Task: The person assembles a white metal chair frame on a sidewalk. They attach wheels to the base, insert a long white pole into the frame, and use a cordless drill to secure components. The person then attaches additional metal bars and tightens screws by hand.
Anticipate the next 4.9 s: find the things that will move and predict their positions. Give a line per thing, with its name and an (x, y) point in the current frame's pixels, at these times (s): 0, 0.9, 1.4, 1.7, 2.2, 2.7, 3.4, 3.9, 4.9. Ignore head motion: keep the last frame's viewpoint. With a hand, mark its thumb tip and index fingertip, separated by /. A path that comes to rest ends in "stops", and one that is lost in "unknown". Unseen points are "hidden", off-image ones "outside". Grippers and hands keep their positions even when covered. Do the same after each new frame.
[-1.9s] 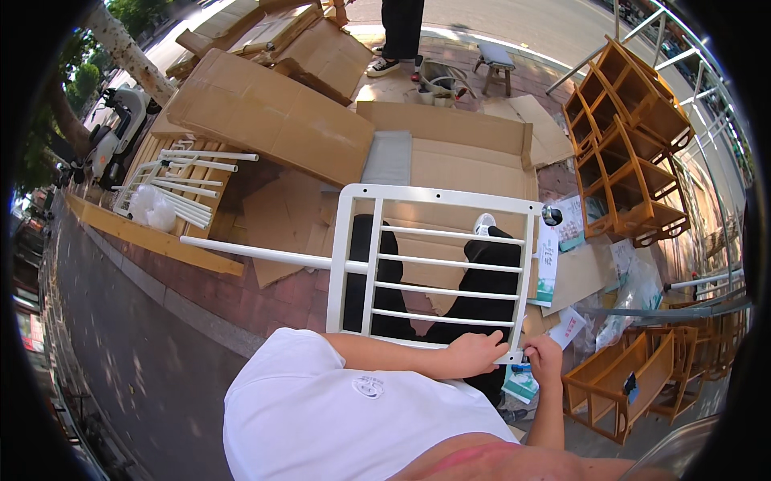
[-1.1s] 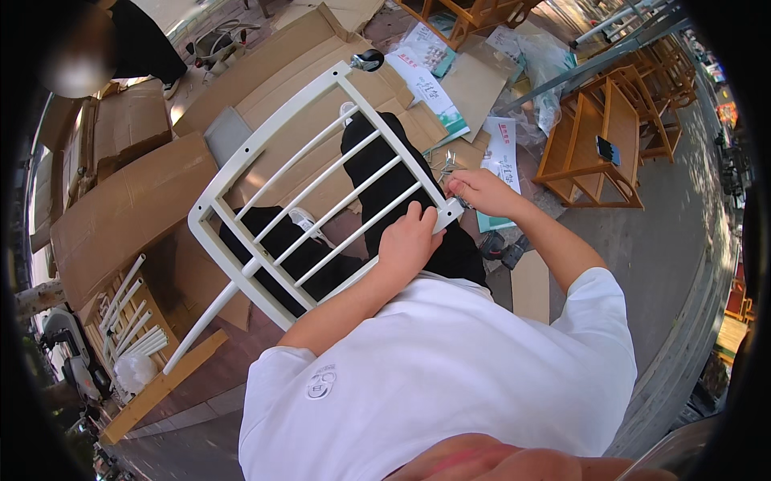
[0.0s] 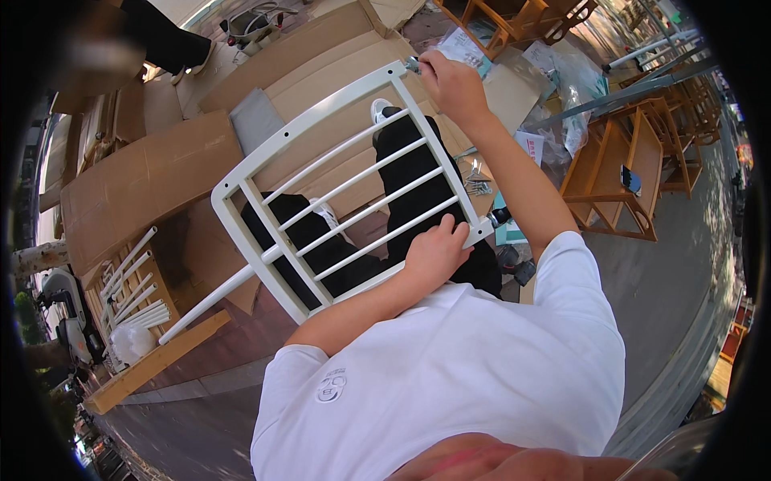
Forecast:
small metal wrench: hidden hidden hidden (410, 57) (414, 79) (426, 78) (413, 64) (406, 56) hidden
black caster wheel: (417, 65) (417, 64) (417, 64) (429, 67) (426, 67) (426, 63) (417, 63) (433, 68) (415, 61)
right hand: (422, 67)/(425, 63) (423, 65)/(425, 61) (414, 52)/(413, 47) (402, 46)/(395, 43) (418, 83)/(409, 80) (433, 80)/(432, 73) (423, 65)/(429, 61) (399, 51)/(394, 54) (424, 71)/(423, 65)

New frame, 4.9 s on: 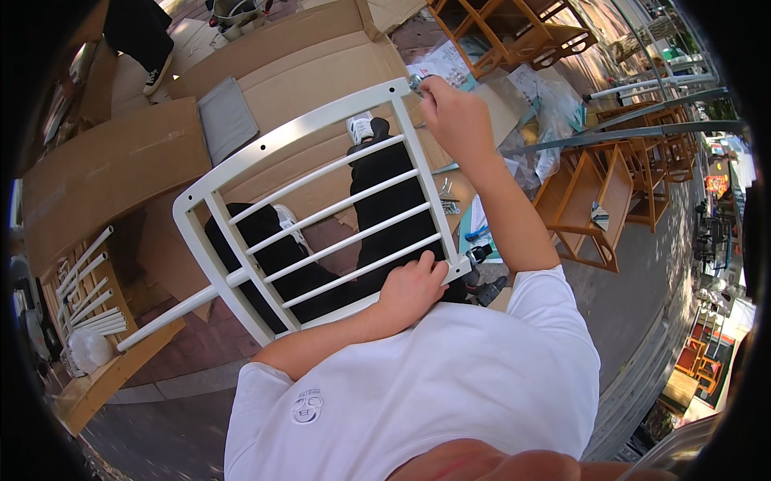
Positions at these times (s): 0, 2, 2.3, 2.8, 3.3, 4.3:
white metal slatted frame with pole: (323, 216) (339, 221) (338, 220) (340, 218) (340, 217) (343, 213)
black caster wheel: (420, 83) (425, 111) stops
left hand: (442, 290)/(437, 273) (407, 112)/(408, 96) stops
right hand: (428, 95)/(428, 89) (405, 119)/(396, 127) (406, 118)/(397, 129) (407, 116)/(398, 123) (403, 116)/(394, 122) (398, 110)/(391, 103)

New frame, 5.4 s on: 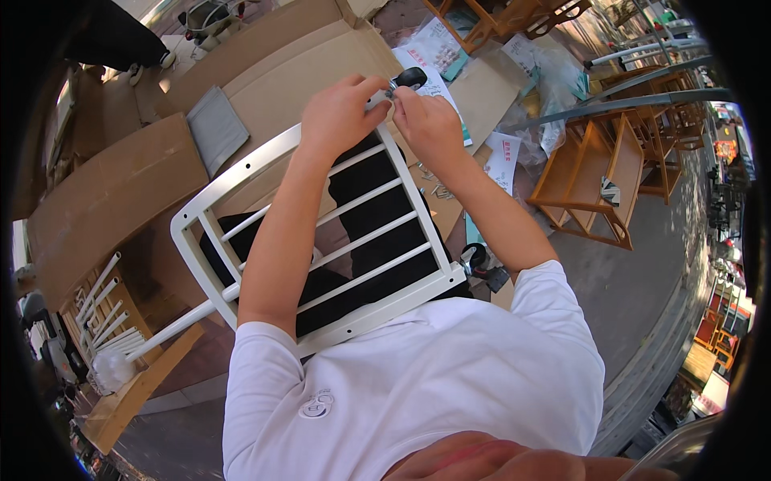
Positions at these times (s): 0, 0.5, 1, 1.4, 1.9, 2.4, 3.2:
small metal wrench: (393, 94) (383, 71) (396, 93) (404, 110) hidden hidden hidden
black caster wheel: (410, 79) (406, 85) (412, 95) (418, 95) (417, 96) (416, 97) (401, 95)
left hand: (384, 105)/(383, 90) (372, 92)/(369, 91) (365, 90)/(363, 91) (371, 89)/(367, 89) stops
right hand: (399, 106)/(398, 93) (387, 73)/(387, 65) (384, 85)/(375, 91) (397, 120)/(400, 117) (387, 73)/(388, 65) (387, 86)/(374, 84) (399, 83)/(412, 83)

